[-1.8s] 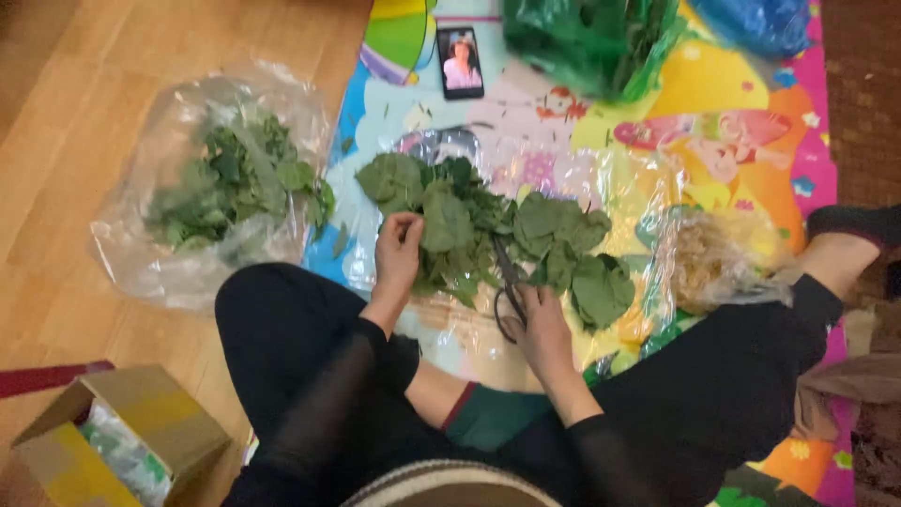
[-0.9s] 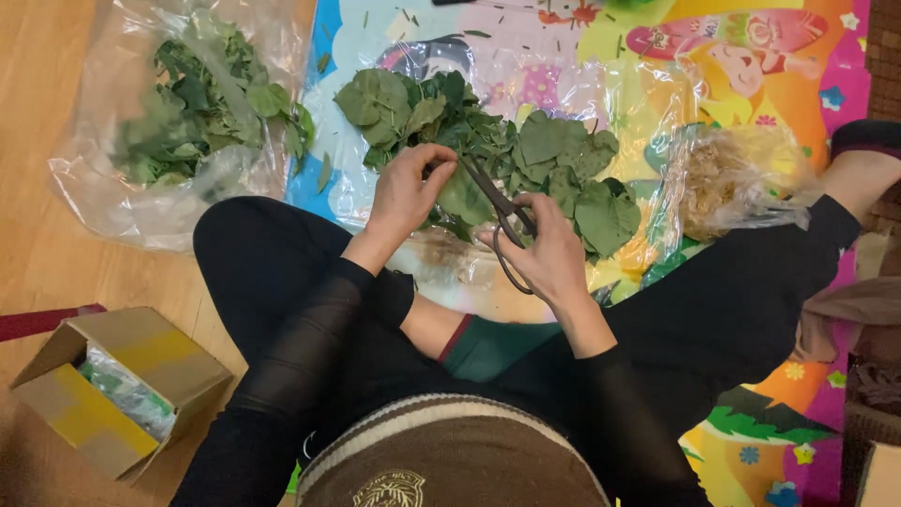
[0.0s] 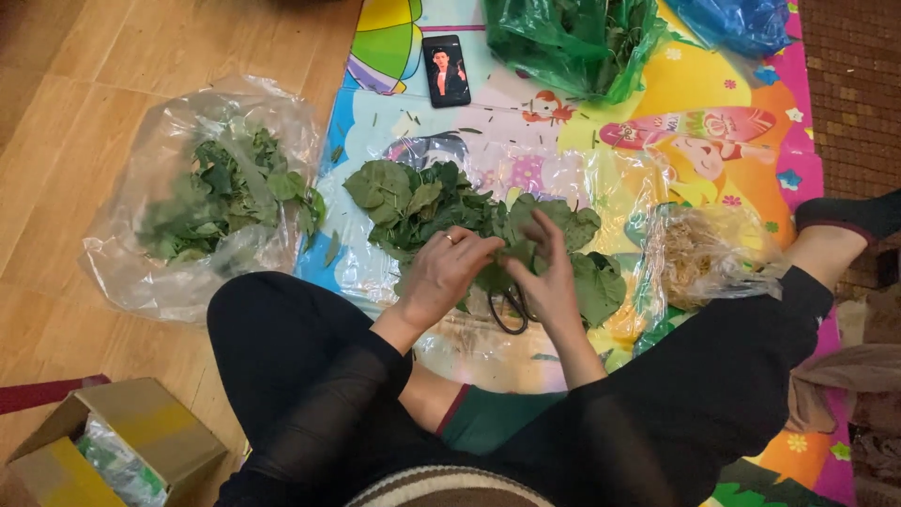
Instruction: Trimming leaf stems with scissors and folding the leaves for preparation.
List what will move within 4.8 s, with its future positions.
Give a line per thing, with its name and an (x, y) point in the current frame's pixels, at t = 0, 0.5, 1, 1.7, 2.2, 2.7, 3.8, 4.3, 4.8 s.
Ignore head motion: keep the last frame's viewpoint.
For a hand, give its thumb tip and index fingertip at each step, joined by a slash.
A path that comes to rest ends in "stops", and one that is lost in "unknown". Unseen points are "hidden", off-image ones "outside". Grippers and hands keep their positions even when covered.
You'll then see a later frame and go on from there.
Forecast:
broad green leaf: (512, 251) (594, 277) (591, 283) (592, 300) stops
heart-shaped green leaf: hidden hidden hidden (373, 198) (382, 205) (380, 198) (446, 268) (451, 300) (510, 304)
left hand: (487, 252)/(502, 239) (436, 233)/(431, 202) (354, 192)/(336, 164) (356, 206)/(358, 185) (377, 209)/(376, 209) (398, 204)/(398, 199) (447, 248)/(444, 228) (465, 278)/(459, 253) (504, 285)/(497, 260)
right hand: (499, 261)/(537, 211) (606, 270)/(632, 249) (610, 289)/(626, 262) (629, 296)/(649, 279) (623, 298)/(633, 279) (505, 317)/(511, 285) (492, 312)/(501, 301) (484, 319)/(492, 317) (509, 325)/(518, 281)

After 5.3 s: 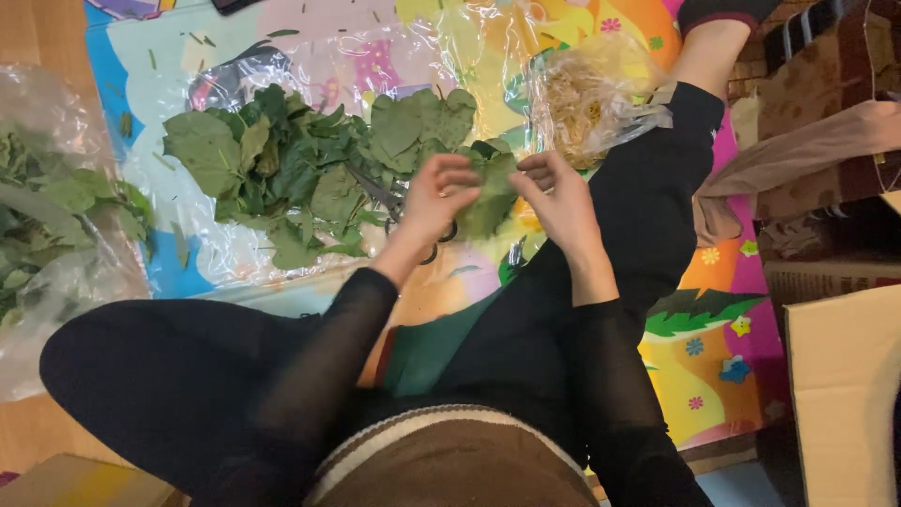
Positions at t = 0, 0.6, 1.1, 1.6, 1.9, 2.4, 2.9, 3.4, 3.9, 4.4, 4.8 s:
heart-shaped green leaf: (487, 190) (427, 197) (420, 209) (395, 211) stops
yellowish green leaf: (255, 138) (255, 138) (255, 138) (264, 154) (257, 152) (301, 204) (304, 210) (296, 197) (297, 196) (336, 155) (355, 131)
broad green leaf: hidden hidden hidden (146, 152) (146, 152) (146, 152) (146, 152) (146, 152) (146, 152) (146, 152) (183, 148)
left hand: (476, 194)/(463, 160) (456, 188)/(445, 158) (187, 178)/(173, 149) (255, 149)/(237, 150) (248, 142)/(235, 133) (294, 192)/(290, 191) (282, 199)/(293, 188) (293, 200)/(299, 185) (279, 187)/(261, 165) (217, 183)/(186, 162) (221, 177)/(193, 129)
right hand: (512, 176)/(522, 168) (467, 201)/(469, 182) (500, 180)/(505, 168) (496, 182)/(502, 166) (465, 185)/(470, 168) (312, 197)/(328, 161) (320, 208)/(331, 171) (312, 209)/(322, 170) (333, 188)/(338, 152) (379, 150)/(383, 131) (399, 183)/(409, 164)

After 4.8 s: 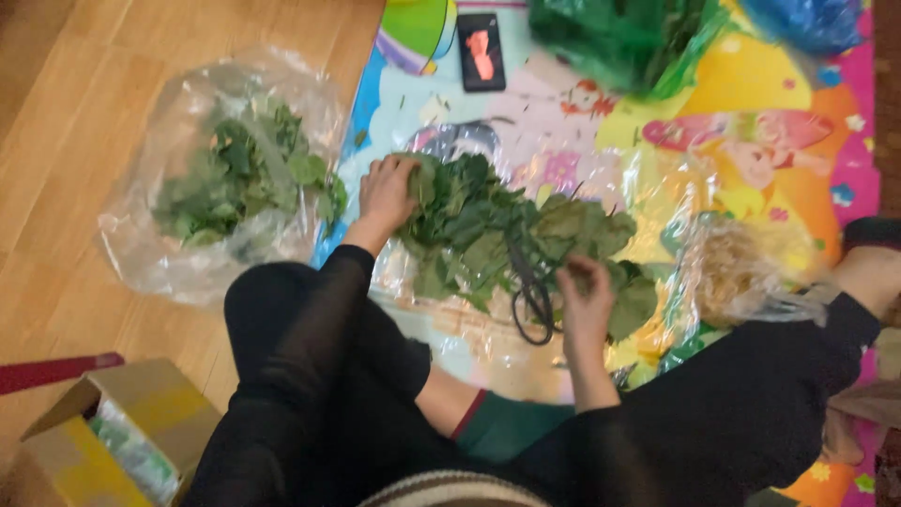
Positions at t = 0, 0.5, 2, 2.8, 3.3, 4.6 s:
broad green leaf: (414, 177) (419, 181) (487, 247) (466, 239) (485, 251) (676, 323)
left hand: (413, 205)/(416, 165) (417, 209)/(417, 177) (478, 237)/(469, 228) (451, 219)/(443, 213) (467, 230)/(459, 223) (609, 314)/(599, 292)
right hand: (559, 271)/(574, 260) (547, 277)/(553, 265) (505, 244)/(522, 222) (542, 314)/(549, 276) (493, 274)/(518, 264) (647, 310)/(664, 301)

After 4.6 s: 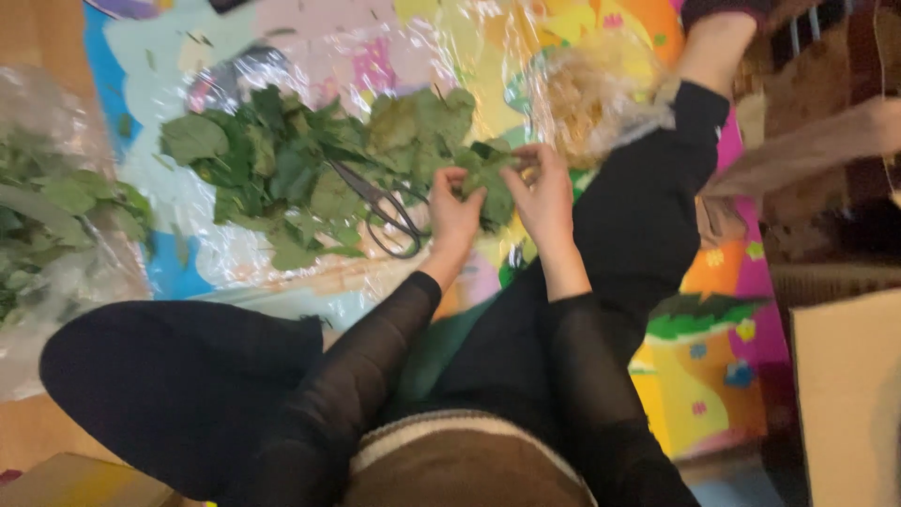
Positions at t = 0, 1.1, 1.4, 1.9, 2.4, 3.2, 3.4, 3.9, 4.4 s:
broad green leaf: (489, 183) (401, 189) (378, 214) stops
heart-shaped green leaf: (194, 138) (194, 138) (194, 138) (213, 126) (179, 126) (321, 179) (349, 146) (323, 133) (323, 133)
left hand: (483, 190)/(464, 172) (457, 197)/(427, 157) (263, 155)/(231, 116) (209, 150)/(197, 98) (177, 119)/(155, 114) (311, 208)/(280, 165) (271, 197)/(241, 173) (223, 151)/(205, 152) (189, 181)/(191, 172)
right hand: (503, 172)/(516, 155) (469, 163)/(495, 131) (485, 140)/(510, 120) (459, 170)/(468, 147) (446, 162)/(451, 141) (339, 173)/(356, 128) (381, 142)/(411, 102) (391, 188)/(402, 159) (332, 169)/(338, 155)

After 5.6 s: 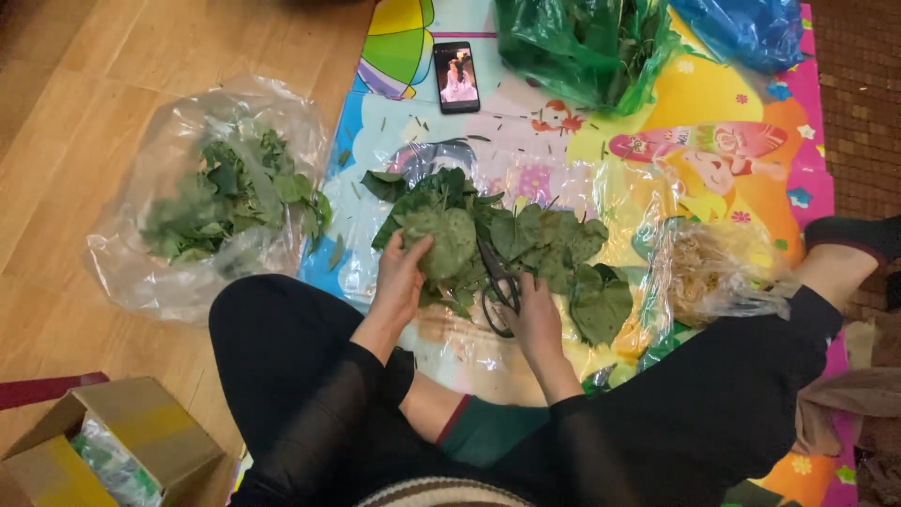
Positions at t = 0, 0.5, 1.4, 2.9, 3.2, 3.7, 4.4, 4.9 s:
black metal scissors: (497, 277) (521, 284) (517, 264) (527, 265) (529, 264) (500, 292) (501, 295) (508, 281)
large pale green leaf: (441, 239) (447, 226) (474, 268) (483, 270) (488, 264) (476, 248) (484, 245) (489, 238)
left hand: (436, 233)/(425, 219) (437, 224)/(423, 206) (466, 262)/(458, 245) (473, 273)/(469, 268) (471, 268)/(485, 261) (476, 257)/(475, 227) (480, 260)/(471, 220) (484, 272)/(478, 231)
right hand: (502, 311)/(518, 279) (505, 295)/(520, 279) (490, 266)/(505, 262) (499, 264)/(519, 260) (504, 263)/(522, 257) (486, 276)/(491, 279) (486, 283)/(484, 302) (492, 264)/(485, 281)

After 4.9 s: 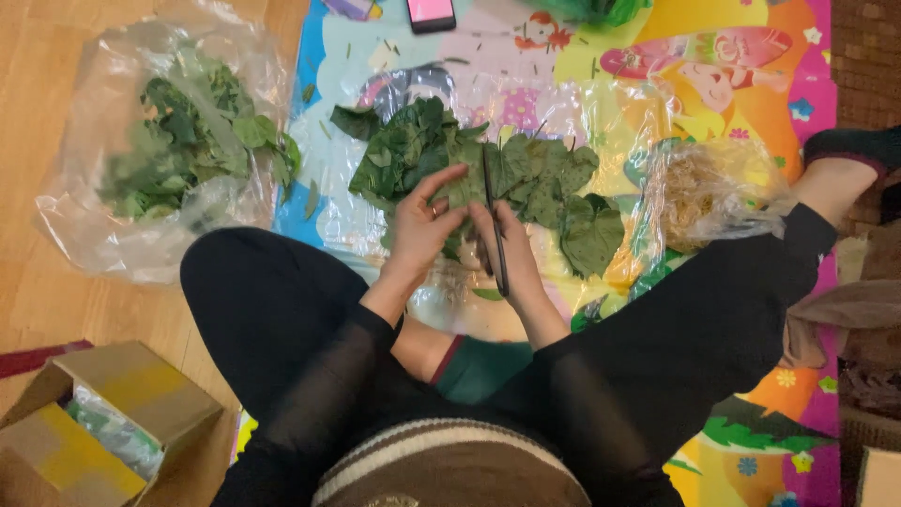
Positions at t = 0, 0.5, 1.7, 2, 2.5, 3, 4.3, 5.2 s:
large pale green leaf: (472, 176) (452, 190) (445, 226) (446, 225) (458, 257) (473, 256) hidden hidden
stack of green leaves: (590, 234) (590, 234) (585, 237) (592, 233) (476, 222) (487, 217) (578, 238) (580, 239)
left hand: (468, 213)/(459, 168) (432, 181)/(419, 158) (451, 205)/(483, 200) (444, 195)/(481, 190) (454, 185)/(495, 188) (446, 186)/(494, 195) (403, 173)/(378, 138) (410, 176)/(395, 135)
right hand: (476, 205)/(471, 223) (483, 241)/(503, 214) (577, 236)/(605, 212) (575, 230)/(616, 200) (457, 241)/(493, 181) (471, 231)/(517, 176) (581, 233)/(620, 193) (590, 231)/(626, 204)

